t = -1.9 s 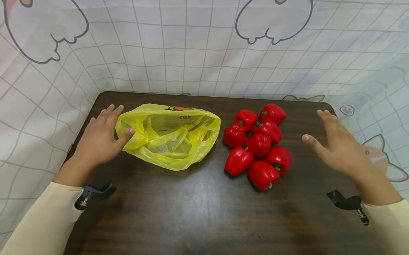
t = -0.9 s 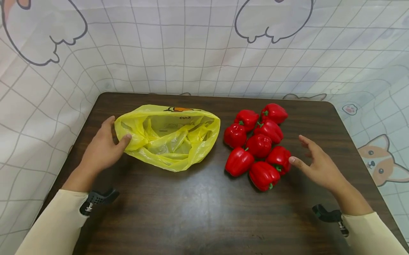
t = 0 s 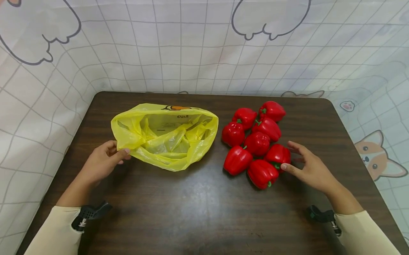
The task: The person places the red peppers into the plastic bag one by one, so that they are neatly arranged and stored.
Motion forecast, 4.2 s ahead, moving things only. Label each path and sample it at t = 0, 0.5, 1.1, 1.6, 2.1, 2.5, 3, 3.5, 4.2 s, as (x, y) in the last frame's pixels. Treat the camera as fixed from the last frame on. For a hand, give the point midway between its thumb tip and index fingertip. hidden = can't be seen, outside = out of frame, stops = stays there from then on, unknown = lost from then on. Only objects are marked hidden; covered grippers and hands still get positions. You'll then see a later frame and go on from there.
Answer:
red bell pepper: (278, 157) (278, 157) (283, 152) (287, 137) (271, 133) (256, 130) (235, 131) (219, 132) (193, 132)
left hand: (131, 147) (135, 151) (136, 151) (139, 152) stops
right hand: (281, 153) (278, 155) (284, 149) (286, 135) (272, 132) (258, 130) (238, 130) (222, 130) (196, 130)

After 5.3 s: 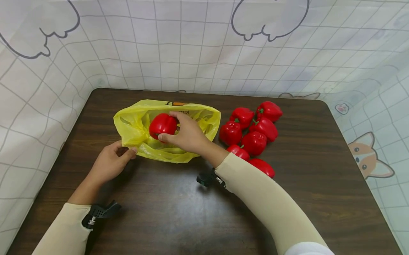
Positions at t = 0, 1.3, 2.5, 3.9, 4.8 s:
red bell pepper: (164, 126) (155, 124) (157, 127) stops
right hand: (167, 125) (158, 123) (160, 128) (212, 129) (247, 145)

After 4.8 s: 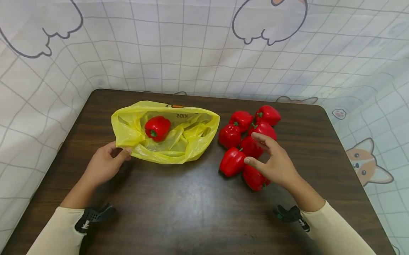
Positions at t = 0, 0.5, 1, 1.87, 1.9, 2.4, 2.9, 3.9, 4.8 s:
red bell pepper: (256, 178) (256, 178) (258, 175) (260, 171) (260, 171) (260, 160) (252, 151) (218, 132) (199, 120)
right hand: (247, 147) (257, 158) (256, 166) (257, 169) (257, 169) (258, 160) (248, 149) (216, 131) (196, 121)

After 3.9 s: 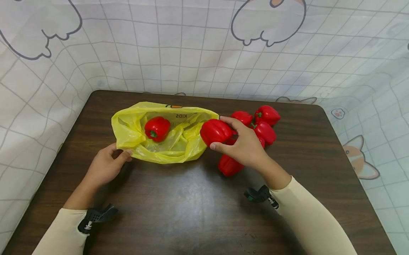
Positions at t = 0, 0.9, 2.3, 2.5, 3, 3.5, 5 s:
red bell pepper: (217, 133) (197, 122) (178, 123) (178, 122) (178, 120) (179, 123) (180, 123)
right hand: (215, 131) (195, 122) (178, 123) (178, 121) (179, 123) (179, 125) (221, 145)

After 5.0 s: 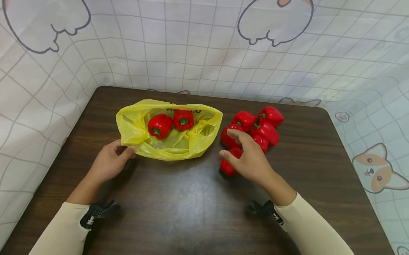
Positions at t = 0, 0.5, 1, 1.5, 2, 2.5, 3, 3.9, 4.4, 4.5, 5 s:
red bell pepper: (229, 164) (229, 164) (234, 159) (234, 159) (232, 160) (233, 160) (224, 148) (207, 127) (186, 127) (181, 129) (170, 138)
right hand: (223, 142) (234, 150) (234, 158) (230, 161) stops

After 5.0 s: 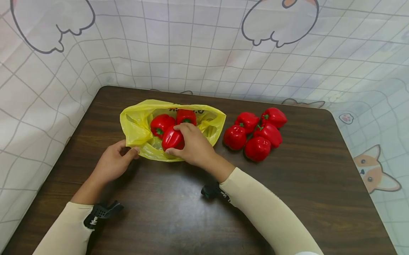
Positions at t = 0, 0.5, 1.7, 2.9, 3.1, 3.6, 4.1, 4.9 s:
right hand: (172, 140) (171, 142) (206, 143) (249, 144) (254, 145) (259, 146) stops

